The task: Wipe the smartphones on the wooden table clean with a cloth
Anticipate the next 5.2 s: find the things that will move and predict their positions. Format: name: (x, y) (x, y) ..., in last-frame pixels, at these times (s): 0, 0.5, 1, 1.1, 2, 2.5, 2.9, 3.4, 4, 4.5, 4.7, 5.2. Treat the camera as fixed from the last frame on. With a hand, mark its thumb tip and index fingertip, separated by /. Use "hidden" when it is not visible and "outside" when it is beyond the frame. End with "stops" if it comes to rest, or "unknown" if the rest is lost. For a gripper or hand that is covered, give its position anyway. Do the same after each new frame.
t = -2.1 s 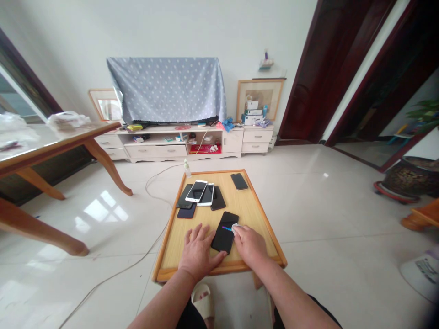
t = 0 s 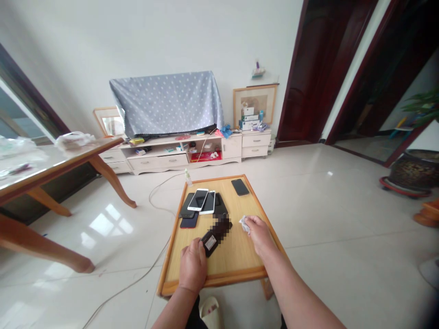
black smartphone with lit logo: (216, 236) (217, 235) (231, 237) (229, 238) (229, 241) (227, 242) (225, 241) (225, 239) (225, 240) (223, 241) (224, 243) (219, 245)
small white cloth: (244, 224) (243, 225) (244, 225) (245, 226) (249, 227) (241, 237) (232, 241) (228, 238) (223, 246) (223, 239) (224, 245) (217, 230)
left hand: (202, 245)/(204, 244) (202, 245)/(204, 244) (219, 258)/(223, 249) (221, 261)/(225, 253) (223, 262)/(218, 244) (222, 258)/(221, 244) (224, 261)/(220, 242) (224, 261)/(220, 243) (222, 262)/(220, 242) (224, 262)/(219, 243) (222, 263)/(219, 244) (221, 266)/(217, 244)
right hand: (245, 218)/(245, 222) (244, 218)/(243, 222) (247, 222)/(246, 225) (247, 225)/(246, 226) (251, 224)/(251, 224) (246, 234)/(240, 229) (234, 237)/(231, 239) (228, 252)/(222, 241) (222, 259)/(218, 243) (225, 251)/(220, 237) (223, 262)/(218, 249) (216, 236)/(214, 229)

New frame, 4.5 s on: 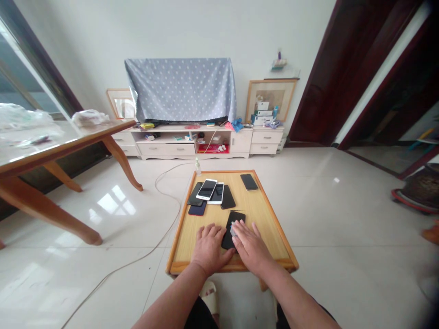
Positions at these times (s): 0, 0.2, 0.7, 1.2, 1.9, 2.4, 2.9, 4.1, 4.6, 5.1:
small white cloth: (234, 228) (234, 234) (227, 219) (227, 221) (236, 240) (237, 238) (250, 237) (240, 235) (239, 226) (242, 224)
right hand: (236, 240)/(231, 227) (234, 250)/(228, 238) (226, 225)/(224, 218) (226, 225)/(225, 216) (234, 259)/(232, 243) (236, 253)/(232, 241) (258, 238)/(253, 235) (244, 240)/(240, 238) (241, 236)/(238, 229) (244, 231)/(242, 227)

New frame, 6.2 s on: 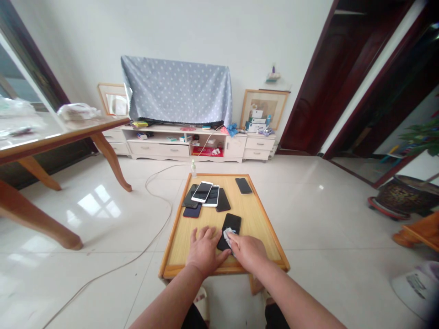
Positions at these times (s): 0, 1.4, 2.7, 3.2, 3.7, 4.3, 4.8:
small white cloth: (228, 236) (224, 236) (240, 237) (242, 225) (242, 220) (247, 229) (242, 231)
right hand: (231, 238)/(228, 232) (227, 238)/(225, 232) (242, 238)/(244, 245) (247, 223)/(246, 226) (245, 219)/(246, 224) (251, 219)/(249, 220) (246, 229)/(243, 229)

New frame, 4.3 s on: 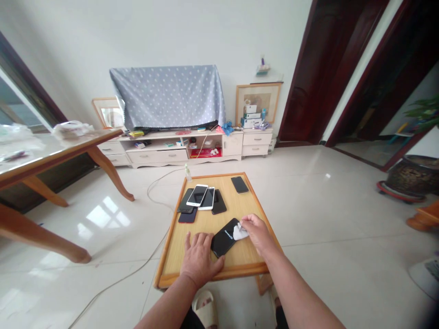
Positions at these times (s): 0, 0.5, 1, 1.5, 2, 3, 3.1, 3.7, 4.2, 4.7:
small white cloth: (239, 232) (235, 234) (219, 247) (225, 237) (236, 225) (230, 225) (218, 237) (223, 245) (237, 234) (238, 224)
right hand: (242, 221)/(242, 222) (239, 232)/(237, 232) (224, 257)/(218, 246) (228, 249)/(223, 238) (234, 236)/(231, 228) (227, 232)/(225, 223) (219, 245)/(215, 235) (228, 254)/(222, 244) (237, 243)/(232, 235) (235, 232)/(234, 224)

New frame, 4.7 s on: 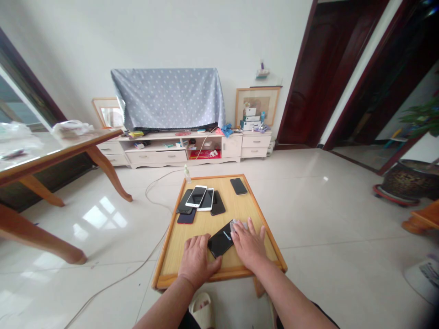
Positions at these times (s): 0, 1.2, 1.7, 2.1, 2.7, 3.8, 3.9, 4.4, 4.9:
black smartphone with lit logo: (224, 239) (224, 239) (223, 239) (224, 238) (226, 238) (225, 237) (225, 238) (228, 237) (230, 226)
small white cloth: (237, 225) (233, 229) (231, 226) (234, 224) (227, 244) (235, 228) (238, 226) (242, 222) (248, 220)
left hand: (217, 257)/(212, 238) (217, 257)/(211, 235) (217, 257)/(211, 235) (217, 257)/(211, 236) (217, 256)/(212, 237) (217, 256)/(212, 238) (217, 256)/(212, 238) (219, 255)/(217, 246) (217, 240)/(215, 241)
right hand: (234, 233)/(232, 225) (233, 236)/(230, 230) (230, 232)/(228, 224) (233, 233)/(232, 223) (230, 255)/(224, 243) (238, 239)/(233, 229) (241, 235)/(236, 227) (248, 223)/(243, 223) (252, 217)/(247, 218)

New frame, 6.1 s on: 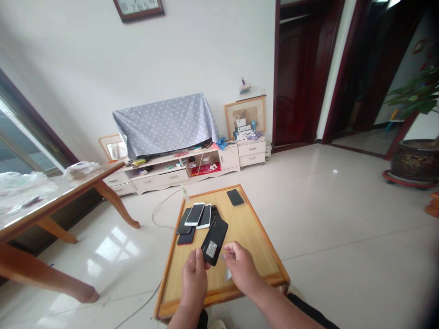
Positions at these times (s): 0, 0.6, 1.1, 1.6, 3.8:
black smartphone with lit logo: (214, 240) (225, 241) (220, 248) (215, 239) (234, 197)
small white cloth: (228, 272) (233, 267) (235, 271) (226, 269) (240, 209)
left hand: (202, 250)/(206, 261) (226, 270)/(227, 258) (210, 253)/(214, 262) (210, 246)/(214, 250) unknown
right hand: (224, 255)/(223, 252) (226, 249)/(227, 254) (225, 253)/(225, 257) (223, 250)/(228, 260) (241, 201)/(242, 203)

